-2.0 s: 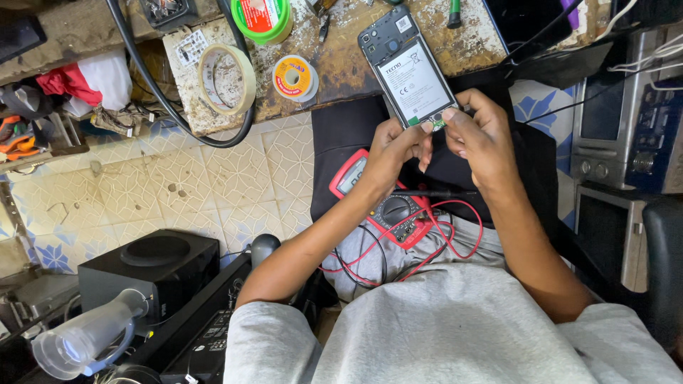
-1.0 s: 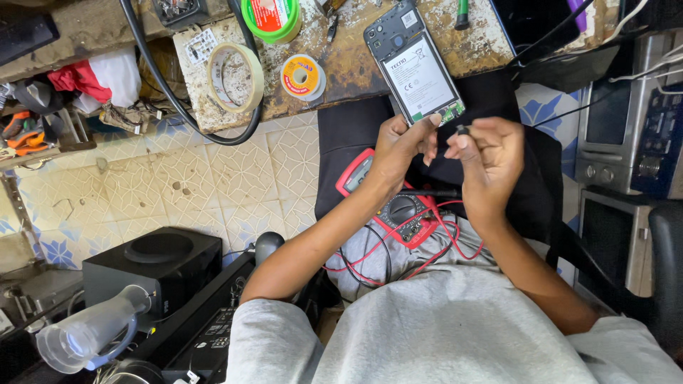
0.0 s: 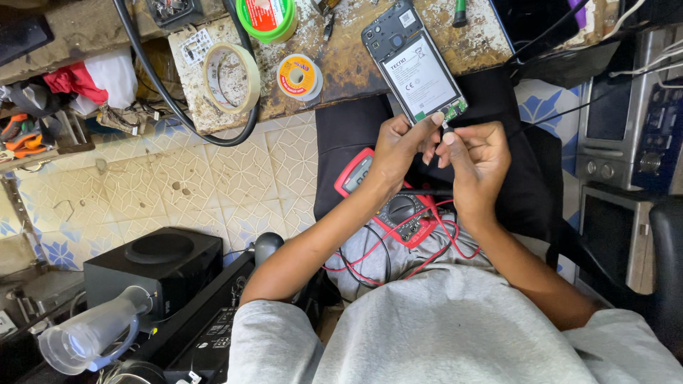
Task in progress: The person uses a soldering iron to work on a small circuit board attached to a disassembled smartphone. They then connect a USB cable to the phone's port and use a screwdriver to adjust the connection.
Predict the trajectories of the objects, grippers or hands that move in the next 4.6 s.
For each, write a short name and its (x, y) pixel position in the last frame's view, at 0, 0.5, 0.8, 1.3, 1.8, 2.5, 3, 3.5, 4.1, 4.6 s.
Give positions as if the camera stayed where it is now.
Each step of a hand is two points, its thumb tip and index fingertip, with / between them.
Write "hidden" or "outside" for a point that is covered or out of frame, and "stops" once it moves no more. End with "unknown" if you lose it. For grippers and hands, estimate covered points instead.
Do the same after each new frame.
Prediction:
opened Tecno smartphone: (414, 64) (413, 63) (412, 63) (413, 64) (413, 67) (418, 75) (418, 79) (420, 80) (433, 86) (434, 87)
black USB cable: (447, 129) (448, 129) (447, 129) (448, 130) (454, 131) (466, 125) (463, 126) (466, 126) (459, 155) (460, 154)
left hand: (441, 116)/(439, 134) (443, 116)/(440, 135) (441, 115)/(438, 136) (442, 115)/(440, 136) (441, 121)/(438, 133) (444, 121)/(448, 134) (448, 122)/(445, 135) (447, 124)/(445, 136) (446, 122)/(466, 137) (448, 122)/(469, 137)
right hand: (449, 133)/(459, 132) (450, 133)/(459, 133) (451, 133)/(459, 132) (452, 134)/(461, 133) (456, 135)/(466, 129) (469, 130)/(472, 110) (466, 132)/(465, 114) (470, 133)/(469, 114) (464, 165)/(481, 160) (465, 164)/(481, 158)

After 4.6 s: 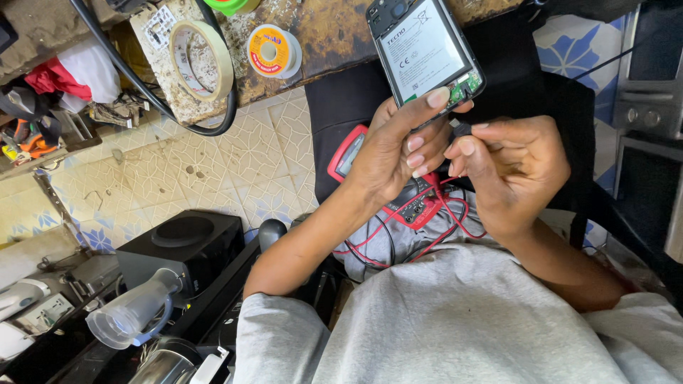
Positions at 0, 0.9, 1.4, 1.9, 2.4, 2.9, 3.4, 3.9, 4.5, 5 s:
opened Tecno smartphone: (423, 50) (417, 50) (415, 49) (414, 48) (409, 46) (409, 45) (402, 45) (396, 41) (389, 32) (375, 17)
black USB cable: (461, 129) (480, 114) (476, 116) (484, 101) (451, 123) (451, 116) (453, 112) (450, 106) (446, 95) (434, 78)
left hand: (441, 94)/(470, 109) (440, 101)/(459, 98) (441, 106)/(451, 104) (440, 103)/(448, 99) (437, 96)/(433, 111) (442, 95)/(437, 111) (446, 95)/(436, 121) (443, 91)/(434, 121) (436, 82)/(425, 111) (419, 63)/(417, 91)
right hand: (466, 142)/(487, 132) (461, 110)/(460, 99) (456, 111)/(457, 104) (472, 115)/(468, 77) (461, 128)/(467, 120) (460, 122)/(466, 114) (461, 117)/(464, 111) (460, 113)/(464, 105) (457, 99)/(466, 80) (432, 87)/(427, 63)

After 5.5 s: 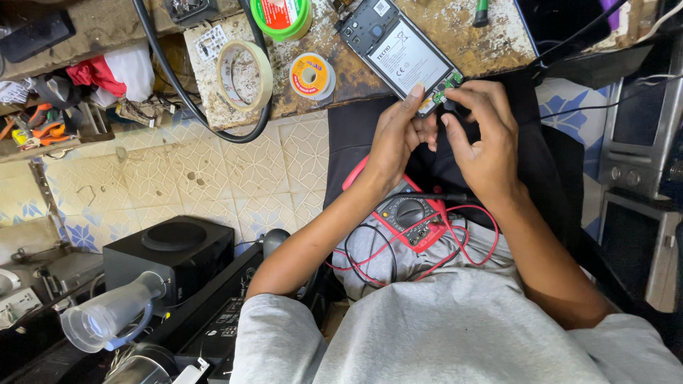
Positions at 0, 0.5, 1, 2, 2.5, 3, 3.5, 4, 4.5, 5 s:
small black phone speaker cover: hidden hidden hidden hidden hidden hidden hidden outside (423, 13) (438, 35)
left hand: (420, 89)/(434, 114) (425, 98)/(434, 116) (424, 96)/(433, 114) (439, 106)/(440, 132) (443, 119)/(453, 111) (442, 118)/(453, 110) (441, 117)/(451, 112) (442, 118)/(449, 115) (423, 135)/(410, 148) (437, 49)/(432, 6)
right hand: (446, 112)/(446, 91) (446, 110)/(446, 90) (447, 106)/(440, 93) outside unknown

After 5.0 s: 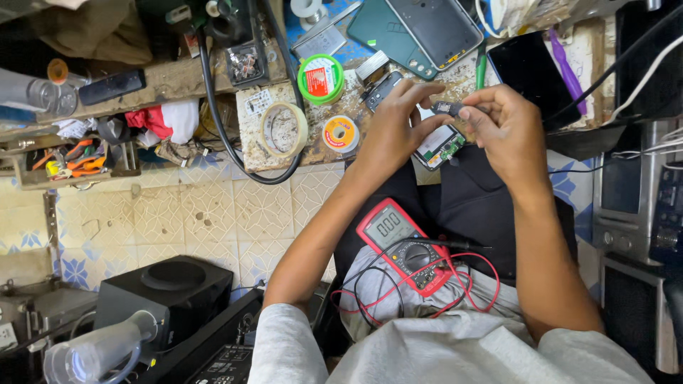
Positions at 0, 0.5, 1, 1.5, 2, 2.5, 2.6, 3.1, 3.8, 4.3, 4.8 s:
small black phone speaker cover: (448, 109) (456, 115) (454, 119) (448, 121) (450, 119) (454, 117) (456, 116) (464, 113) (469, 123) (469, 126) (468, 137)
left hand: (449, 119)/(445, 89) (451, 118)/(454, 106) (447, 108)/(448, 114) (441, 108)/(435, 121) (430, 106)/(425, 117) (420, 115)/(410, 122) (419, 115)/(410, 122) (413, 116)/(417, 115) (428, 108)/(438, 113) (451, 135)/(434, 144) (452, 154)/(433, 159)
right hand: (462, 108)/(463, 102) (464, 113)/(464, 104) (465, 116)/(464, 106) (460, 119)/(460, 110) (467, 115)/(467, 107) (468, 114)/(470, 109) (469, 114)/(471, 109) (480, 112)/(481, 106) (481, 122)/(484, 115) (484, 130)/(473, 114) (490, 125)/(476, 126)

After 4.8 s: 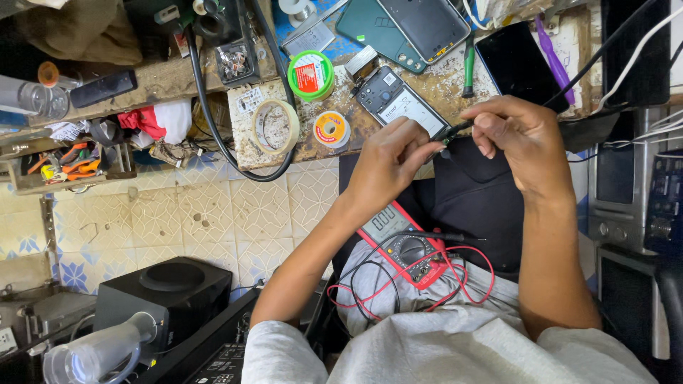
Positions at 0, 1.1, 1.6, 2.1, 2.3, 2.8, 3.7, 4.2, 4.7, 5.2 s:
small black phone speaker cover: (457, 129) (447, 141) (441, 154) (435, 149) stops
left hand: (440, 146)/(422, 151) (408, 148)/(402, 163) (429, 166)/(425, 178) (413, 153)/(423, 172) (397, 140)/(403, 160) (404, 144)/(405, 166) (424, 160)/(436, 169) (426, 164)/(424, 175) (422, 160)/(432, 169) (413, 170)/(406, 184)
right hand: (477, 117)/(465, 118) (459, 126)/(465, 117) (450, 136)/(457, 131) (455, 139)/(451, 137) (457, 140)/(453, 138) (451, 138)/(451, 137) stops

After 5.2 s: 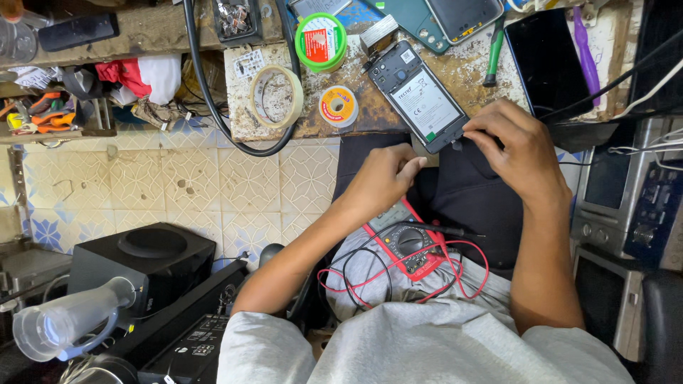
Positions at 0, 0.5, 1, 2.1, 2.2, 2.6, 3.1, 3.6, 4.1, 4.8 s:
left hand: (422, 160)/(413, 173) (408, 146)/(422, 131) (417, 146)/(427, 136) (423, 145)/(425, 138) (422, 146)/(426, 139) (440, 162)/(431, 140) (437, 158)/(433, 139) (435, 156)/(433, 136) (421, 144)/(429, 137) (425, 143)/(428, 133)

